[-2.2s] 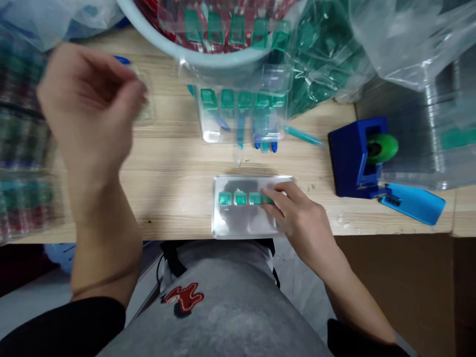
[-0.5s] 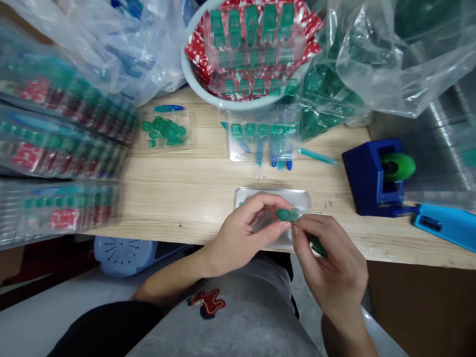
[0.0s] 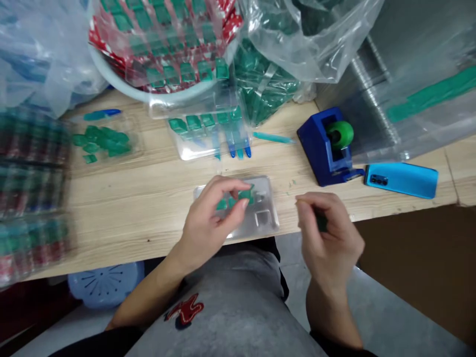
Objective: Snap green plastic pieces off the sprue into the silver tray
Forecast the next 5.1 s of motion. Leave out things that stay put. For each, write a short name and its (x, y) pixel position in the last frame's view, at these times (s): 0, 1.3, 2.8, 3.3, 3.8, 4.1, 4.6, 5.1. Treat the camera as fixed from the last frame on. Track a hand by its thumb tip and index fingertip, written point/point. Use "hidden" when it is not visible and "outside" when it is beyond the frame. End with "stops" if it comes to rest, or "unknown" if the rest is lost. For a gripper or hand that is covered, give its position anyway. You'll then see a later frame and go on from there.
small green plastic piece: (246, 195) (250, 199) (262, 199) stops
small green plastic piece: hidden hidden hidden hidden outside hidden (151, 354) (306, 240)
left hand: (247, 202)/(254, 192) (269, 201)/(265, 201) (212, 302)/(222, 287) (89, 146)/(83, 134) outside/(22, 134) unknown
right hand: (300, 203)/(292, 205) (295, 198)/(291, 194) (216, 293)/(191, 259) (251, 204)/(262, 194) (281, 178)/(286, 180) (308, 220)/(320, 202) (156, 354)/outside (298, 244)/(304, 226)

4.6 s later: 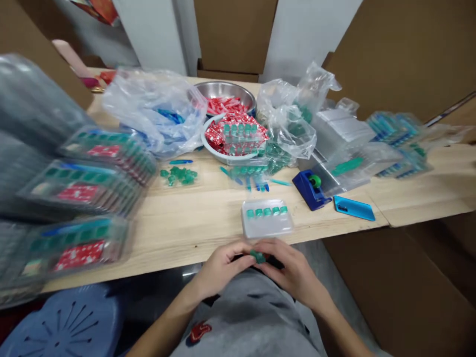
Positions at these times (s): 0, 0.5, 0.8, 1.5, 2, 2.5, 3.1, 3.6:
clear plastic blister tray: (267, 217) (267, 217) (270, 216) (271, 212) (265, 179) (245, 134) stops
small green plastic piece: (283, 209) (283, 209) (283, 209) (286, 205) (283, 174) (259, 135) hidden hidden
small green plastic piece: (257, 257) (310, 234) (306, 226) (303, 231) (326, 226) (296, 212) (292, 209) (291, 218)
left hand: (257, 253)/(259, 258) (265, 230)/(261, 237) (267, 228)/(261, 237) (266, 226)/(265, 233) (258, 194)/(267, 191) (244, 151)/(247, 135) (282, 197)/(287, 195) (277, 207)/(281, 207)
right hand: (258, 260)/(250, 248) (307, 231)/(308, 224) (304, 224)/(304, 217) (299, 228)/(299, 221) (315, 220)/(320, 210) (294, 210)/(295, 201) (299, 195)/(290, 196) (296, 205)/(292, 205)

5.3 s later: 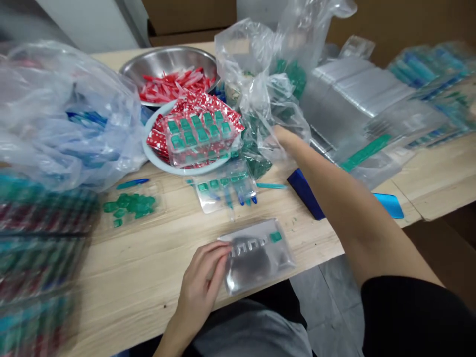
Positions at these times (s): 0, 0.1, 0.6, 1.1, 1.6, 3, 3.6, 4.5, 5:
handful of green plastic pieces: hidden hidden (269, 235) (276, 242) (285, 242) (266, 264) (275, 256) (281, 257) (274, 268)
small green plastic piece: hidden hidden (250, 240) (236, 255) (220, 253) hidden hidden hidden hidden
small green plastic piece: hidden hidden hidden hidden hidden (245, 258) (224, 248) (239, 248) (239, 247)
small green plastic piece: hidden hidden hidden hidden hidden (253, 250) (263, 242) (269, 243) (257, 256)
left hand: (221, 258)/(230, 251) (219, 258)/(229, 252) (237, 244)/(243, 232) (239, 262)/(242, 247) (223, 261)/(227, 243) (240, 266)/(244, 258) (223, 257)/(227, 244) (241, 250)/(245, 240) (249, 260)/(258, 245)

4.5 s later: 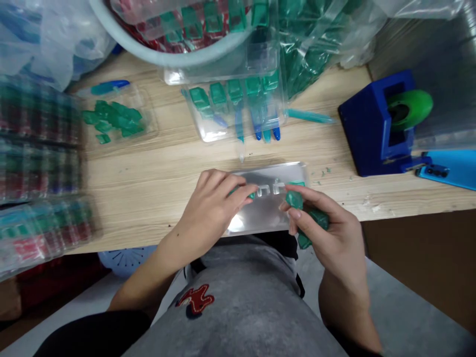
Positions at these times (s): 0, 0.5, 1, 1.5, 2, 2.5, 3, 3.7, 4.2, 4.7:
handful of green plastic pieces: (307, 220) (298, 238) (295, 243) (296, 235) (294, 233) (313, 239) (348, 233) (312, 220) (321, 234) (358, 231)
small green plastic piece: (295, 200) (274, 217) (270, 230) (266, 218) (262, 218) (254, 206) (269, 193) stops
small green plastic piece: hidden hidden hidden hidden hidden hidden hidden hidden (289, 235) (280, 200)
left hand: (251, 198)/(258, 188) (260, 216)/(278, 201) (270, 233)/(281, 218) (254, 219)/(273, 207) (248, 217)/(263, 218) (249, 213)/(256, 204) (270, 202)/(274, 191) (295, 237)/(302, 222) (287, 248)/(288, 226) (279, 209)/(284, 196)
right hand: (284, 207)/(282, 188) (277, 230)/(262, 207) (271, 233)/(255, 214) (269, 220)/(258, 206) (269, 216)/(261, 214) (288, 216)/(286, 210) (328, 207)/(327, 195) (338, 189)/(316, 190) (294, 233)/(298, 222) (326, 223)/(328, 212)

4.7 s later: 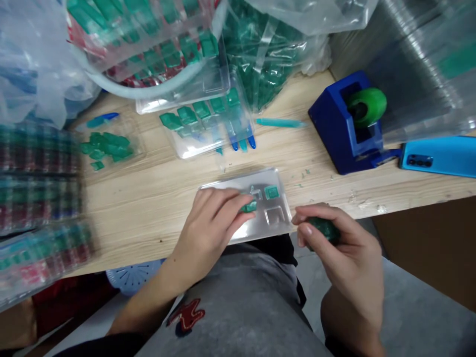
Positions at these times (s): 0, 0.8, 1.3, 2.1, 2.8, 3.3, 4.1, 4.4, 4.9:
clear plastic blister tray: (246, 205) (246, 205) (240, 210) (237, 217) outside (134, 3) stops
handful of green plastic pieces: (321, 230) (326, 215) (342, 194) (309, 239) (306, 222) (250, 220) (227, 244) (242, 227) (258, 222)
small green plastic piece: (209, 206) (209, 206) (209, 206) (196, 222) hidden hidden hidden hidden hidden
small green plastic piece: (224, 203) (224, 203) (224, 203) (215, 219) hidden hidden hidden hidden hidden
small green plastic piece: (239, 200) (239, 200) (239, 200) (236, 210) hidden hidden hidden hidden hidden
small green plastic piece: (248, 206) (259, 197) (254, 197) (252, 206) hidden hidden hidden hidden hidden
small green plastic piece: hidden hidden hidden hidden hidden hidden hidden (192, 221) (196, 234)
left hand: (250, 214)/(252, 201) (260, 202)/(262, 195) (240, 243)/(244, 243) (232, 259)/(236, 259) (132, 23)/outside (179, 184)/(196, 169) (216, 237)/(232, 224) (188, 228)/(195, 210) (188, 239)/(206, 225)
right hand: (294, 225)/(291, 213) (323, 205)/(320, 185) (337, 191)/(343, 165) (303, 225)/(296, 203) (299, 202)/(291, 187) (271, 210)/(245, 174) (230, 227)/(212, 185) (227, 223)/(213, 209) (222, 247)/(182, 232)

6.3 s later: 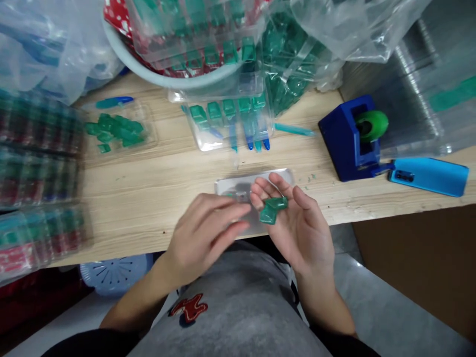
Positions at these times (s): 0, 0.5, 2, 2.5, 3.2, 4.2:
handful of green plastic pieces: (273, 208) (287, 204) hidden hidden hidden hidden
small green plastic piece: (268, 215) (268, 215) (243, 197) (245, 197) stops
small green plastic piece: (277, 203) (287, 204) (309, 206) (278, 215) (266, 226) (256, 233)
left hand: (243, 216)/(250, 203) (259, 224)/(268, 223) (248, 202)/(248, 194) (271, 222)/(283, 206) (265, 226)/(266, 224) (255, 234)/(256, 224)
right hand: (293, 184)/(275, 177) (310, 192)/(289, 170) (292, 201)/(291, 187) (324, 195)/(273, 178) (270, 228)/(269, 225) (261, 226)/(259, 231)

